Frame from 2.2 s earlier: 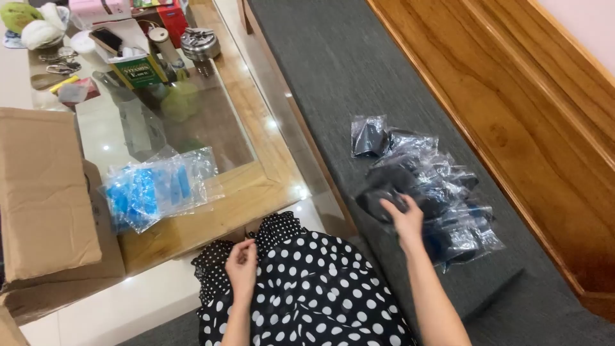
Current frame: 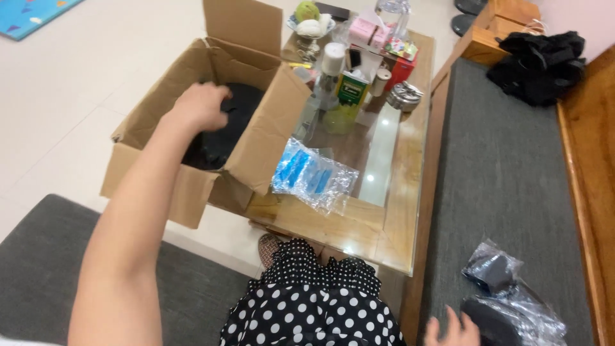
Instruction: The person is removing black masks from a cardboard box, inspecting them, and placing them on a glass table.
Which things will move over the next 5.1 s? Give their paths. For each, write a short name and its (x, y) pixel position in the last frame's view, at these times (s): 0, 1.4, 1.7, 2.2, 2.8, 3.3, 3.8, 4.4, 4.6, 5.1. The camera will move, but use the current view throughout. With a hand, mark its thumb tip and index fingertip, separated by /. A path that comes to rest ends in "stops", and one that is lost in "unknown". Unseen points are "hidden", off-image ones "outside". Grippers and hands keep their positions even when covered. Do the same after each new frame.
stack of black masks: (234, 108) (231, 107) (234, 107) (200, 77) (359, 232) (359, 229) (360, 227) (360, 226) (361, 227) (364, 223)
left hand: (221, 115)/(229, 96) (214, 141)/(226, 109) (216, 141)/(222, 109) (202, 83)/(191, 62) (368, 243)/(378, 223) (365, 238)/(376, 207) (364, 237)/(374, 214) (366, 236)/(382, 215) (361, 240)/(378, 216) (367, 238)/(376, 207)
right hand: (433, 319)/(450, 308) (381, 287)/(377, 281) (382, 290)/(379, 283) (388, 293)/(386, 287) (365, 246)/(387, 214) (364, 241)/(376, 218) (365, 239)/(376, 220) stops

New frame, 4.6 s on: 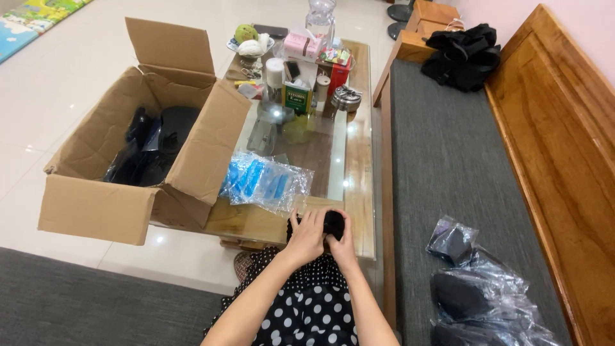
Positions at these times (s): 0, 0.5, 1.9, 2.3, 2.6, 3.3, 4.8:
stack of black masks: (319, 224) (322, 219) (305, 211) (308, 211) (296, 213) stops
black face mask: hidden hidden (319, 203) (321, 208) (326, 207) (342, 218) (344, 221)
left hand: (320, 235)/(332, 209) (326, 232)/(328, 201) (322, 215)/(301, 213) (323, 224)/(302, 215) (309, 224)/(300, 214) (303, 222)/(296, 211) (311, 224)/(293, 217)
right hand: (328, 235)/(334, 209) (329, 232)/(334, 214) (323, 219)/(323, 213) (333, 213)/(330, 208) (334, 213)/(334, 206) (341, 230)/(343, 214) (315, 223)/(320, 209)

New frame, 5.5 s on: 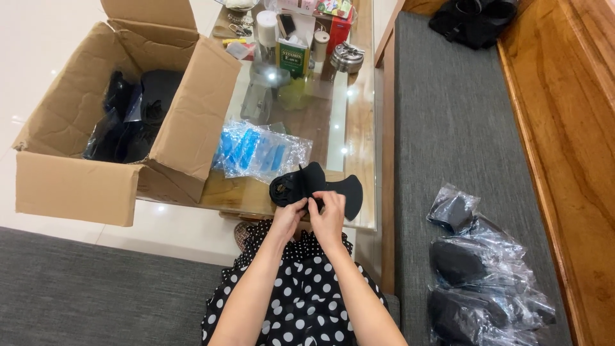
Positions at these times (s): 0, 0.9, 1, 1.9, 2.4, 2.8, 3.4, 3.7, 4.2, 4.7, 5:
black face mask: (307, 182) (346, 191) (346, 192) (348, 190) (347, 191) (353, 193) (353, 193) (353, 193) (353, 193) hidden hidden
black face mask: hidden hidden hidden hidden hidden hidden (312, 178) (308, 179) (328, 184) (347, 193) (347, 193)
right hand: (311, 199)/(312, 196) (355, 202)/(358, 199) (358, 202)/(361, 200) (346, 203)/(353, 197) (346, 203)/(354, 197) (323, 193)/(327, 178) (312, 200)/(320, 179) (312, 198)/(312, 193) (340, 193)/(338, 190) (357, 204)/(366, 199) (356, 205)/(371, 194)

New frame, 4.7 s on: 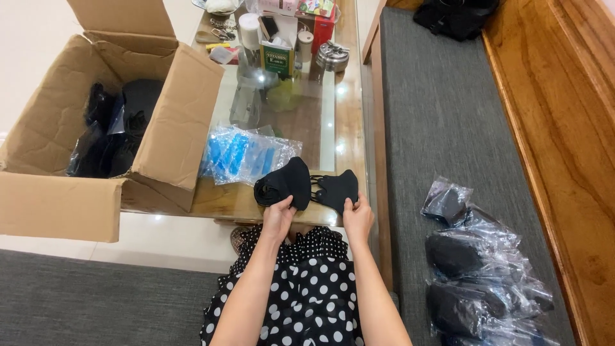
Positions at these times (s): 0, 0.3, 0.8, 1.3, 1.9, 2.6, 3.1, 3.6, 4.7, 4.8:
black face mask: hidden hidden hidden hidden hidden (299, 178) (317, 181) (337, 191) stops
right hand: (349, 200)/(358, 195) (348, 202)/(362, 190) (347, 202)/(351, 192) (346, 200)/(352, 189) (313, 190)/(315, 173) (308, 193)/(307, 187) (332, 190)/(331, 187) (348, 200)/(356, 195) (334, 205)/(337, 193) (335, 204)/(337, 193)

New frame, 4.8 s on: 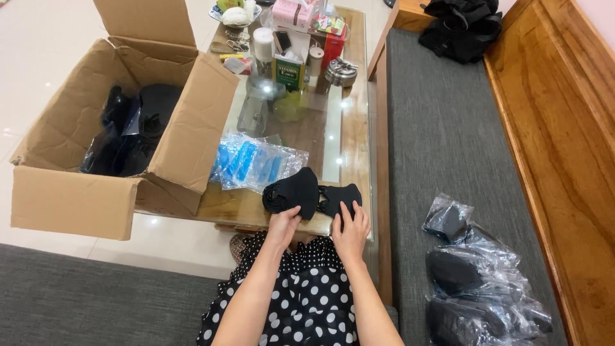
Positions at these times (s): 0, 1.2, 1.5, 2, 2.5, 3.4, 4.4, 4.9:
black face mask: hidden (304, 187) (304, 187) (341, 203) (340, 202) (346, 203) stops
right hand: (339, 215)/(341, 203) (308, 206)/(309, 202) (319, 202)/(317, 197) (353, 212)/(358, 207) (346, 215)/(356, 202) (329, 204)/(330, 195) (315, 199)/(321, 180) (312, 197)/(311, 186)

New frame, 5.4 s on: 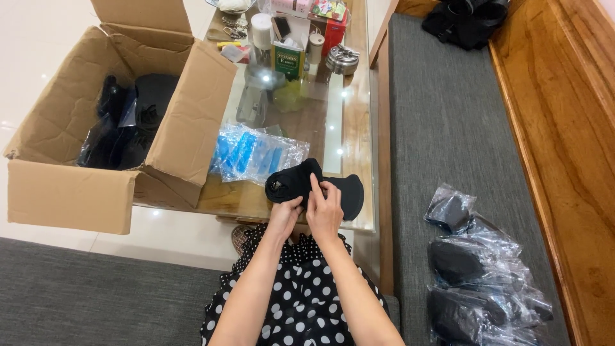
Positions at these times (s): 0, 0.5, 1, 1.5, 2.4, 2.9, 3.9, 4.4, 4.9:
black face mask: (309, 175) (303, 180) (342, 191) (342, 193) (341, 193) (349, 194) (349, 194) hidden hidden
black face mask: hidden hidden hidden hidden hidden hidden (304, 177) (343, 192) (342, 193)
right hand: (314, 192)/(312, 175) (311, 191)/(310, 185) (355, 198)/(358, 194) (353, 202)/(362, 194) (354, 201)/(360, 190) (317, 190)/(320, 175) (325, 194)/(323, 191) (357, 201)/(362, 200) (339, 204)/(351, 194)

